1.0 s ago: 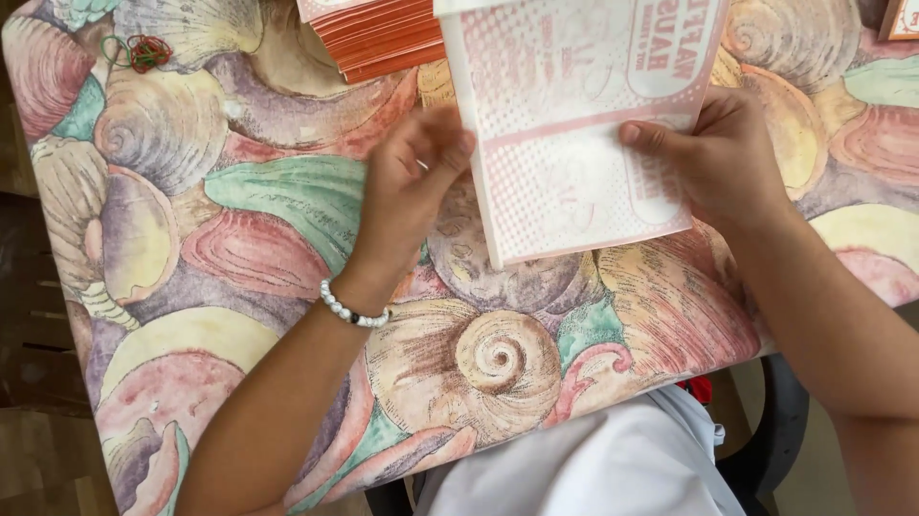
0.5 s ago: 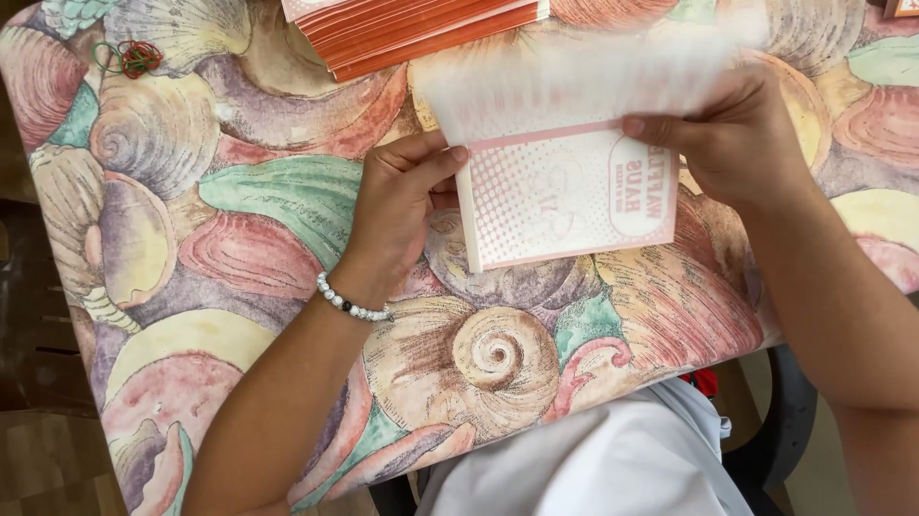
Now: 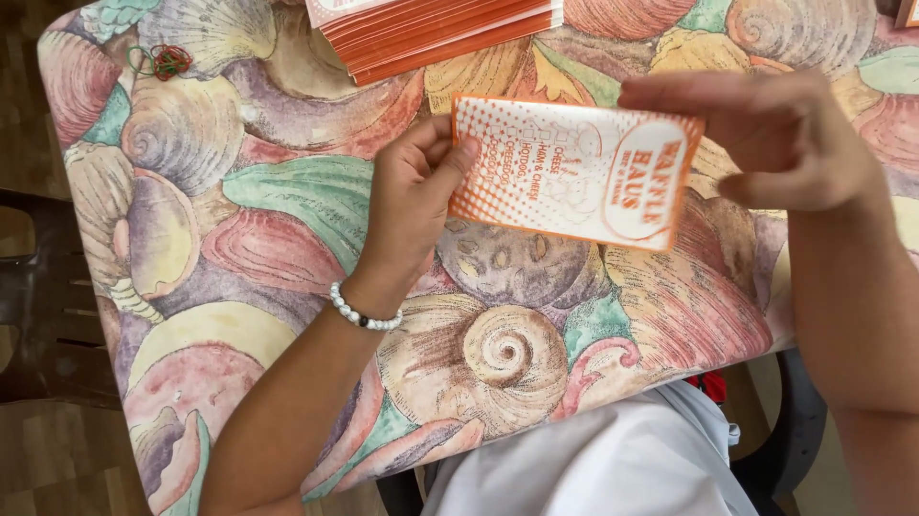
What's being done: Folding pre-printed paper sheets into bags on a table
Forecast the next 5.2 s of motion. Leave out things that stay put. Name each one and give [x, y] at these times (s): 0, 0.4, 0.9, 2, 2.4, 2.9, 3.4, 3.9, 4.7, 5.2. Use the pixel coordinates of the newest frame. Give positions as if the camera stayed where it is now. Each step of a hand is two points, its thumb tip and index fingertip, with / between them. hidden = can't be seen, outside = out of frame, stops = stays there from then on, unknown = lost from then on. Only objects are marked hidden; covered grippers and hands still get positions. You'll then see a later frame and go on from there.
orange and white printed Waffle Haus paper sheet: [572, 171] [543, 227] [576, 198] [525, 257] [544, 208] [574, 248] [560, 194] [533, 147] [550, 151] [559, 153]
left hand: [480, 149]/[485, 129] [520, 184]/[467, 75] [526, 208]/[524, 172] [495, 218]/[492, 208] [497, 196]/[490, 178] [496, 195]/[490, 184] [484, 160]/[484, 150] [445, 161]/[446, 157] [488, 207]/[496, 157] [507, 205]/[496, 138]
right hand: [700, 180]/[668, 109] [522, 189]/[514, 75] [587, 184]/[609, 149] [573, 289]/[576, 238] [602, 184]/[615, 159] [668, 146]/[659, 126] [573, 104]/[612, 25] [467, 194]/[485, 190] [542, 219]/[540, 215] [607, 195]/[580, 194]

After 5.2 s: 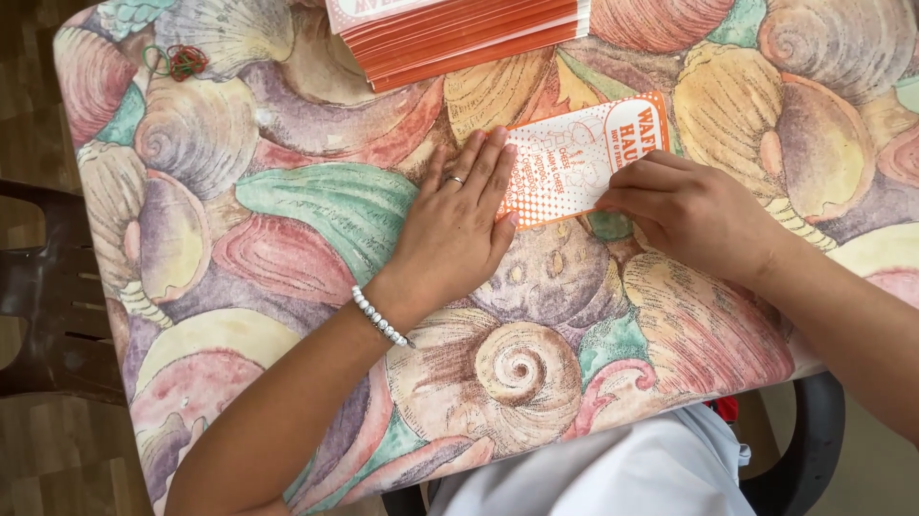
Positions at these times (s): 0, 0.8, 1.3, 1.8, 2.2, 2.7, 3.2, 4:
orange and white printed Waffle Haus paper sheet: [579, 162] [576, 161] [569, 163] [580, 162] [574, 158] [567, 153] [574, 163] [577, 181]
left hand: [523, 214]/[514, 145] [525, 214]/[518, 140] [510, 223]/[513, 145] [517, 215]/[515, 139] [522, 214]/[515, 139] [515, 224]/[510, 143] [516, 183]/[512, 134] [528, 135]/[525, 135]
right hand: [626, 207]/[598, 205] [658, 202]/[629, 198] [612, 180]/[594, 154] [647, 100]/[625, 98] [613, 239]/[609, 207] [588, 166]/[542, 118] [655, 131]/[636, 103] [670, 127]/[710, 50]

